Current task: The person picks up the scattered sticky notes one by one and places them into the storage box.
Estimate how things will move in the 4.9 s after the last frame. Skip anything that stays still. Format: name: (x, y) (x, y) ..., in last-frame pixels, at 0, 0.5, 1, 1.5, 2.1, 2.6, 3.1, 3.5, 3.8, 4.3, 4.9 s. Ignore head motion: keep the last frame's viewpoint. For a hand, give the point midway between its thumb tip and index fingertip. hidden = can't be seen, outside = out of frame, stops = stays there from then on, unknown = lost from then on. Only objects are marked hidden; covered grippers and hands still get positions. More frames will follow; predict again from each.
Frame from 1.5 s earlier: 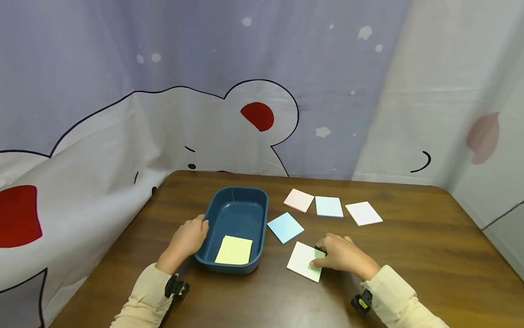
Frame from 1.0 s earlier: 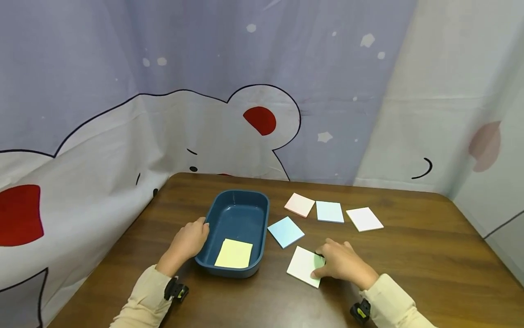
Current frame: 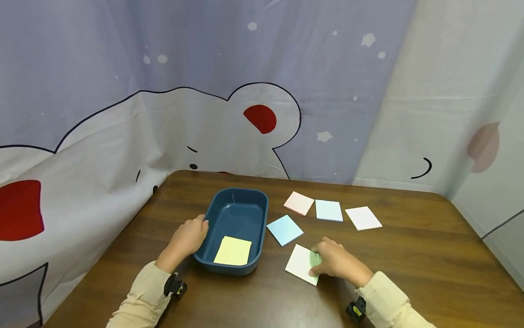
pale green sticky note pad: (305, 265) (304, 264) (305, 265) (305, 265) (304, 260) (298, 251) (283, 238) (271, 234) (261, 233) (241, 233) (233, 247)
right hand: (310, 268) (310, 266) (310, 260) (310, 253) (308, 246) (302, 237) (290, 225) (278, 221) (267, 220) (247, 220) (238, 233)

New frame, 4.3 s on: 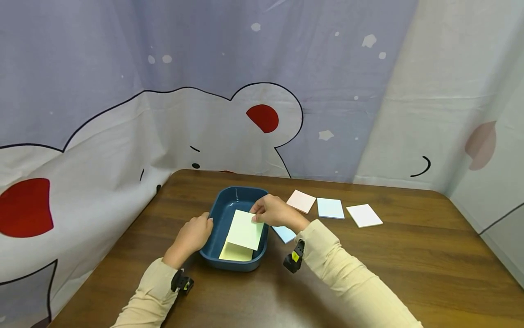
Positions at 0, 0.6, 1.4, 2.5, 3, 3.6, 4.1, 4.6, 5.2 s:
pale green sticky note pad: (246, 230) (237, 244) (237, 247) stops
right hand: (252, 218) (242, 231) (241, 238) (250, 240) (246, 238) (250, 224) (271, 215) (303, 207) (340, 206)

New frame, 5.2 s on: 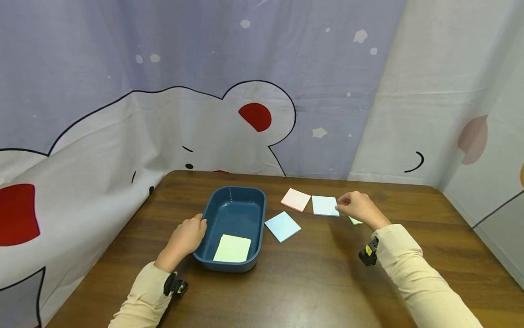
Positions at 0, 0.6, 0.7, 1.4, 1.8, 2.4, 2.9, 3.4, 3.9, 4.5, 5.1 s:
pale green sticky note pad: (356, 220) (356, 220) (356, 220) (359, 213) (360, 213) (361, 212) (356, 209) (330, 198) (290, 193) (251, 202) (239, 211)
right hand: (334, 204) (364, 212) (365, 214) (365, 219) (366, 217) (371, 213) (365, 206) (339, 195) (300, 189) (261, 195) (247, 203)

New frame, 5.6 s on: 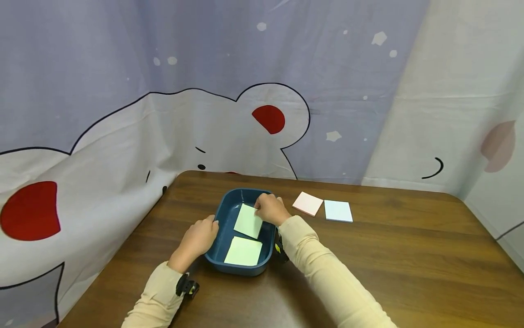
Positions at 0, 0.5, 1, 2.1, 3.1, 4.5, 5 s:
right hand: (255, 212) (259, 212) (261, 208) (299, 189) (335, 201) (339, 207) (343, 200)

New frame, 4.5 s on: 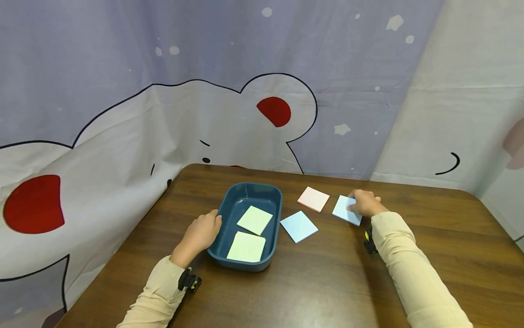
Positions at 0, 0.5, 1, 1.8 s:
light blue sticky note pad: (348, 210) (350, 208) (338, 201) (296, 199)
right hand: (346, 203) (350, 196) (340, 188) (299, 186)

